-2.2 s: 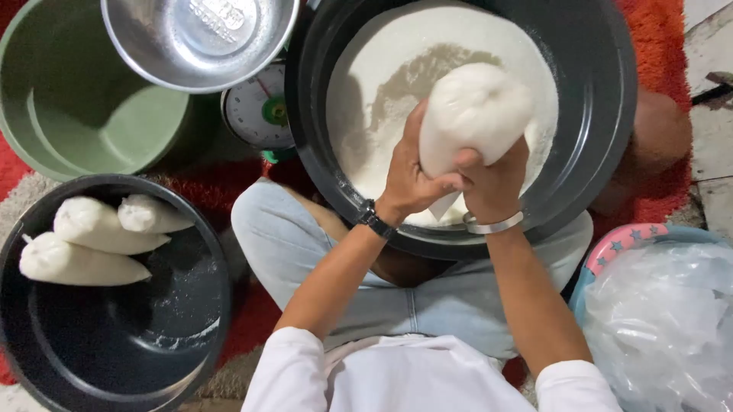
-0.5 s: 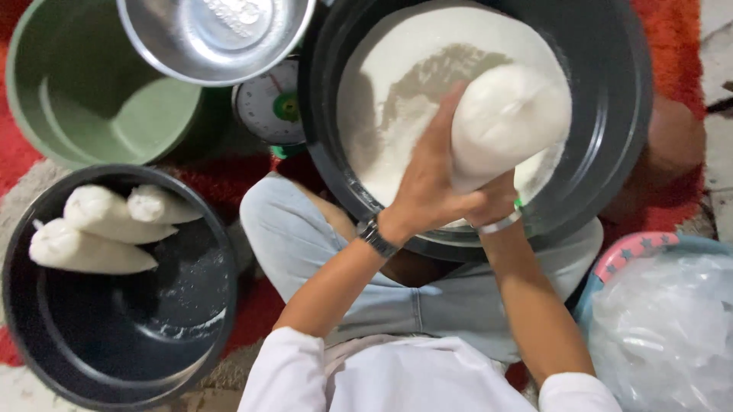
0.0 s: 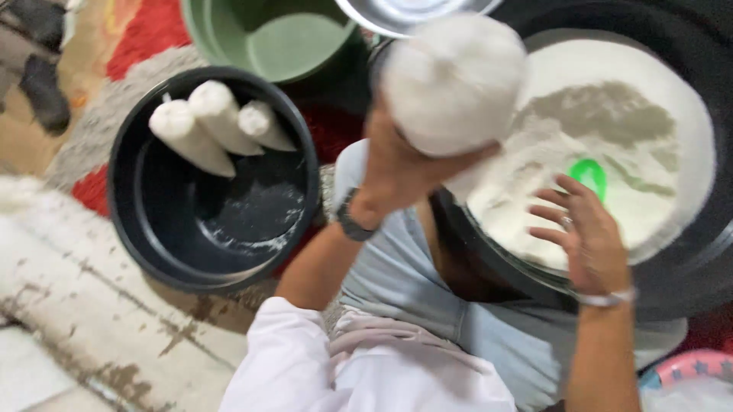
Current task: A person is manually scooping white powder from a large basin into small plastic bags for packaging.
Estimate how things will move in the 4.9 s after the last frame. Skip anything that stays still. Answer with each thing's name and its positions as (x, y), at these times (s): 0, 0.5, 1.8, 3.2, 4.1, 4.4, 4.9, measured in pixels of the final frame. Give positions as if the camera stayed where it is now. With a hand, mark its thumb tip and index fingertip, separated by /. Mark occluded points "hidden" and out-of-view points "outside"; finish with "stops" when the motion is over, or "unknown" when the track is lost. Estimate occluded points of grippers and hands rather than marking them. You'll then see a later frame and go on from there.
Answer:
knotted bag of white powder: (452, 94) (135, 150) (208, 160) hidden (246, 168) stops
clear plastic bag: hidden hidden hidden outside (620, 136) (631, 140) (586, 127)
left hand: (485, 151)/(429, 66) (158, 141)/(79, 149) (179, 146)/(158, 159) (566, 185)/(577, 167) (582, 131)/(563, 113) (563, 117)/(562, 119) (571, 133)/(579, 122)
right hand: (579, 196)/(559, 178) (603, 208)/(586, 197) outside outside (686, 162)/(682, 155) (711, 175)/(702, 168) (618, 167)/(607, 164)

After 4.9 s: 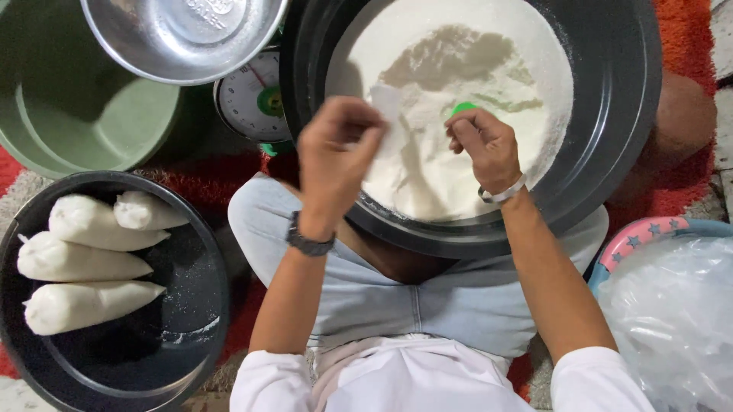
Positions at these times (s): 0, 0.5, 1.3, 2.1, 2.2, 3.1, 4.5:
clear plastic bag: (387, 114) (411, 134) (405, 116) (402, 109) (412, 131) (411, 146) (416, 133)
green plastic scoop: (464, 110) (464, 110) (464, 110) (464, 110) (464, 110) (464, 110) (489, 146)
left hand: (381, 124)/(378, 114) (423, 140)/(434, 134) (440, 145)/(437, 149) (431, 155)/(434, 136) (422, 153)/(423, 139) (398, 142)/(403, 116) (404, 148)/(406, 100)
right hand: (458, 123)/(449, 123) (445, 134)/(440, 137) (450, 140)/(441, 137) (444, 147)/(431, 134) (438, 148)/(436, 138) (423, 161)/(410, 150) (514, 157)/(516, 164)

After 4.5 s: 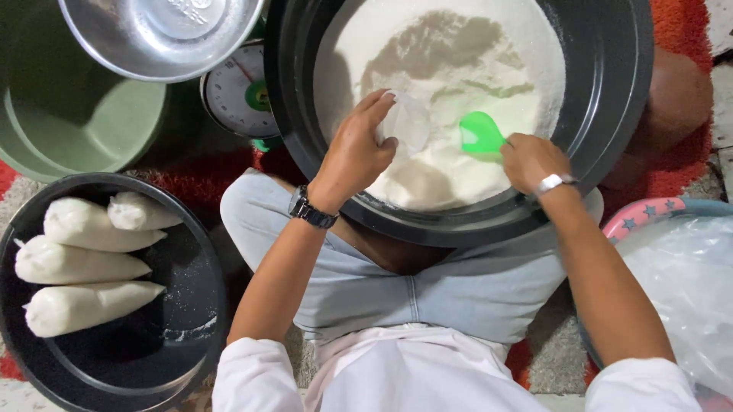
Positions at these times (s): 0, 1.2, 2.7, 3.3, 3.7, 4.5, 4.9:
clear plastic bag: (404, 124) (420, 110) (414, 124) (393, 133) (396, 136) stops
green plastic scoop: (482, 135) (471, 129) (452, 134) (437, 139) (433, 140) stops
left hand: (392, 140)/(393, 90) (412, 145)/(422, 93) (408, 157)/(417, 103) (394, 162)/(400, 113) (396, 165)/(400, 113) (393, 169)/(399, 116) (389, 165)/(400, 119)
right hand: (508, 145)/(511, 152) (536, 139)/(521, 146) (502, 140)/(510, 138) (485, 145)/(488, 141) (480, 146)/(482, 138) (477, 148)/(481, 141) (476, 150)/(484, 143)

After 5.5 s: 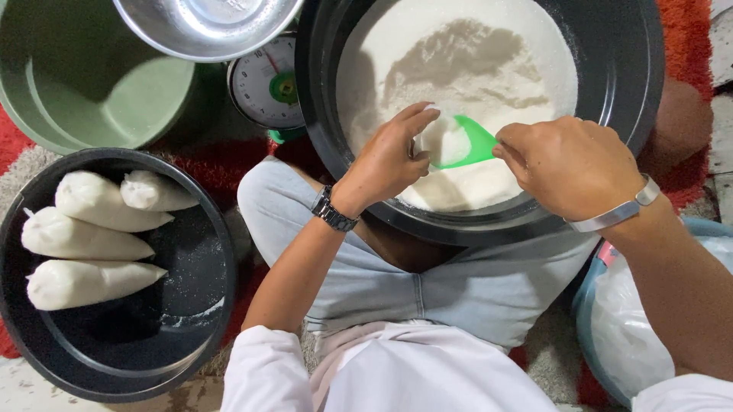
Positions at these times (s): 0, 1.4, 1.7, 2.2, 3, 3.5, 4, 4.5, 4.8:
clear plastic bag: (428, 135) (429, 136) (428, 132) (428, 139) (439, 130) (444, 129) (439, 128) (438, 129) (429, 126)
green plastic scoop: (464, 143) (461, 139) (462, 131) (464, 117) (487, 84) (510, 123) (467, 133) (511, 121) (479, 147)
left hand: (420, 164)/(434, 114) (423, 164)/(436, 112) (427, 159)/(432, 108) (418, 154)/(418, 106) (427, 150)/(430, 97) (430, 152)/(435, 96) (425, 153)/(430, 97) (419, 156)/(426, 101) (419, 160)/(431, 105)
right hand: (505, 151)/(517, 148) (503, 151)/(522, 151) (508, 148)/(521, 148) (504, 163)/(510, 129) (514, 117)/(508, 103) (523, 140)/(530, 141) (487, 148)/(483, 150) (560, 147)/(553, 137) (539, 162)/(527, 165)

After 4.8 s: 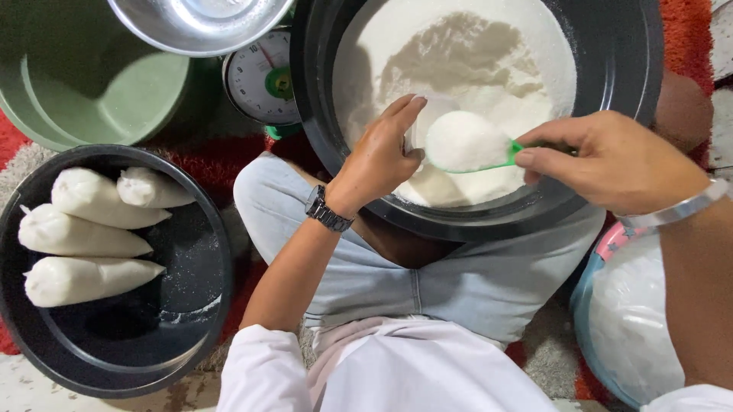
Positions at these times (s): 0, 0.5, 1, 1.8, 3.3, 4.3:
clear plastic bag: (421, 124) (422, 130) (423, 133) (422, 133) (424, 136) (419, 139)
green plastic scoop: (471, 144) (461, 134) (462, 139) (461, 138) (455, 141) (453, 129)
right hand: (530, 159)/(519, 162) (510, 148)/(504, 145) (503, 152)/(505, 146) (500, 152)/(505, 148) (493, 155)/(505, 153) (485, 164)/(489, 149)

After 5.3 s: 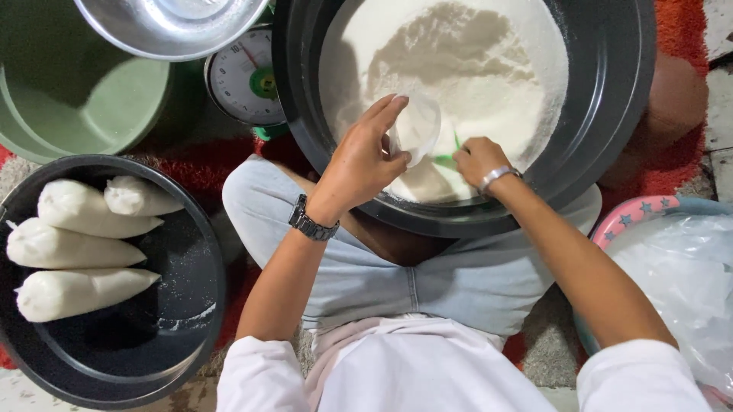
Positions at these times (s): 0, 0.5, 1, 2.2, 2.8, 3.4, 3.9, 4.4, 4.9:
green plastic scoop: (448, 156) (451, 143) (467, 120) (439, 129) stops
right hand: (459, 157)/(462, 166) (475, 143)/(473, 149) (506, 144)/(499, 144) (490, 141)/(490, 147) (488, 145)/(488, 140) (487, 148)/(492, 148) (486, 147)/(493, 148) (485, 144)/(489, 145) (483, 145)/(487, 142)

